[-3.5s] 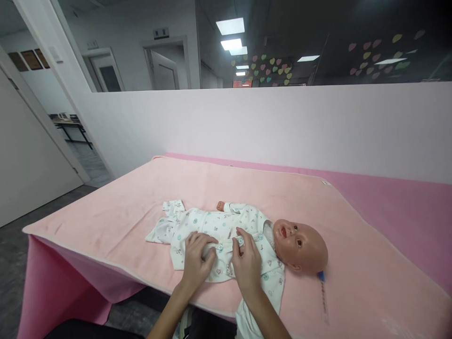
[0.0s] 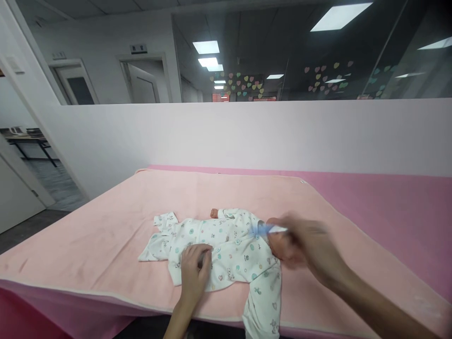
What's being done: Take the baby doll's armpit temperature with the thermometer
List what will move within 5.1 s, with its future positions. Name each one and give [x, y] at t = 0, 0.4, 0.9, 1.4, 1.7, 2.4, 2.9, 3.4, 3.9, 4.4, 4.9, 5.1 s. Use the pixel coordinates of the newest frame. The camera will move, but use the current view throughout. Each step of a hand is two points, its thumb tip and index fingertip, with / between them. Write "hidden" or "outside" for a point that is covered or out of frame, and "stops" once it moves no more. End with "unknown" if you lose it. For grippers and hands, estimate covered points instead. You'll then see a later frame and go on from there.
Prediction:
glass thermometer with blue end: [277, 229] [273, 243] [251, 261] [334, 203] [354, 207] hidden hidden [319, 218] [311, 249] [306, 266] stops
left hand: [209, 254]/[212, 253] [209, 253]/[212, 253] [208, 253]/[211, 253] [209, 254]/[210, 250] [209, 253]/[210, 250] [209, 253]/[212, 252] [209, 254]/[212, 252] [210, 253]/[213, 252] [253, 238]/[256, 232] [253, 242]/[260, 240] stops
right hand: [300, 209]/[289, 230] [287, 208]/[280, 227] [275, 216]/[274, 228] [309, 201]/[297, 212] [331, 208]/[317, 219] unknown

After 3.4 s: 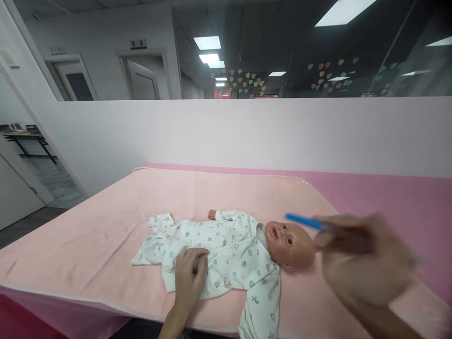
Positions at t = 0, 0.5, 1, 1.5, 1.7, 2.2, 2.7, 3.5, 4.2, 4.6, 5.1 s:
glass thermometer with blue end: [325, 227] [314, 256] [308, 272] stops
left hand: [206, 259]/[209, 258] [252, 244]/[255, 238] [252, 248]/[259, 245] [250, 248]/[258, 248] [251, 248]/[258, 249] [251, 249]/[259, 248] [241, 255]/[246, 246] [232, 255]/[237, 248] [231, 255]/[235, 252] [232, 256]/[236, 254] [214, 261]/[218, 260]

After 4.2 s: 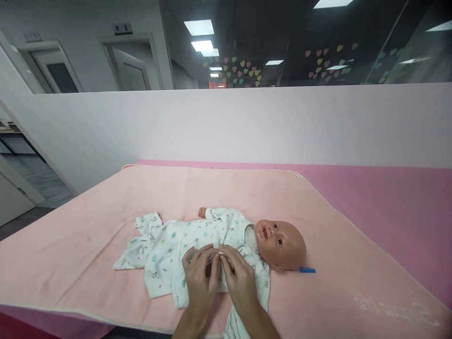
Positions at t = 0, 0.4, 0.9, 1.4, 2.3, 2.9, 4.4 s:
glass thermometer with blue end: [297, 269] [297, 269] [297, 269] [297, 269] [297, 269] [297, 269] [238, 223]
left hand: [216, 259]/[220, 255] [217, 260]/[221, 257] [197, 265]/[203, 264] [196, 263]/[202, 258] [198, 260]/[201, 259] [241, 248]/[242, 242] [224, 205]/[224, 204]
right hand: [226, 258]/[217, 250] [228, 257]/[220, 248] [223, 261]/[215, 248] [205, 263]/[199, 254] [207, 256]/[201, 255] [300, 283]/[290, 277] [242, 229]/[239, 225]

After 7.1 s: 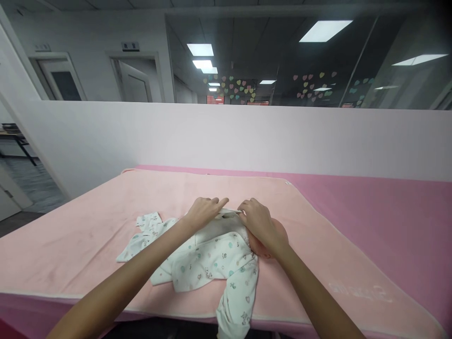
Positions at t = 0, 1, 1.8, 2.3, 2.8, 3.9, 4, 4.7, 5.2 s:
left hand: [218, 210]/[222, 205] [206, 229]/[202, 232] [214, 210]/[215, 216] stops
right hand: [240, 212]/[238, 215] [267, 229]/[263, 220] [269, 215]/[260, 215] [271, 214]/[262, 216] [271, 218]/[263, 223] [276, 215]/[272, 220] [278, 214]/[273, 217] [276, 213]/[265, 216] [281, 212]/[268, 215]

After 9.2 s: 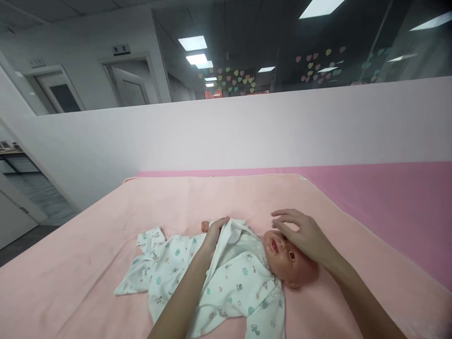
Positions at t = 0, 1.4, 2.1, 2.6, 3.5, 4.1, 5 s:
glass thermometer with blue end: hidden [252, 220] [252, 224] [249, 234] [344, 301] [339, 308] [339, 308]
white patterned baby onesie: [212, 276] [204, 279] [204, 280] [204, 280] [206, 278] stops
left hand: [231, 218]/[230, 227] [254, 252]/[257, 257] [259, 248]/[250, 252] [259, 249]/[250, 252] [252, 236]/[249, 240] [252, 245]/[254, 246] [255, 252]/[256, 248]
right hand: [274, 224]/[270, 229] [283, 227]/[274, 234] [282, 232]/[274, 227] [282, 239]/[275, 237] [368, 330]/[359, 315] [252, 263]/[243, 255] [255, 262]/[252, 252]

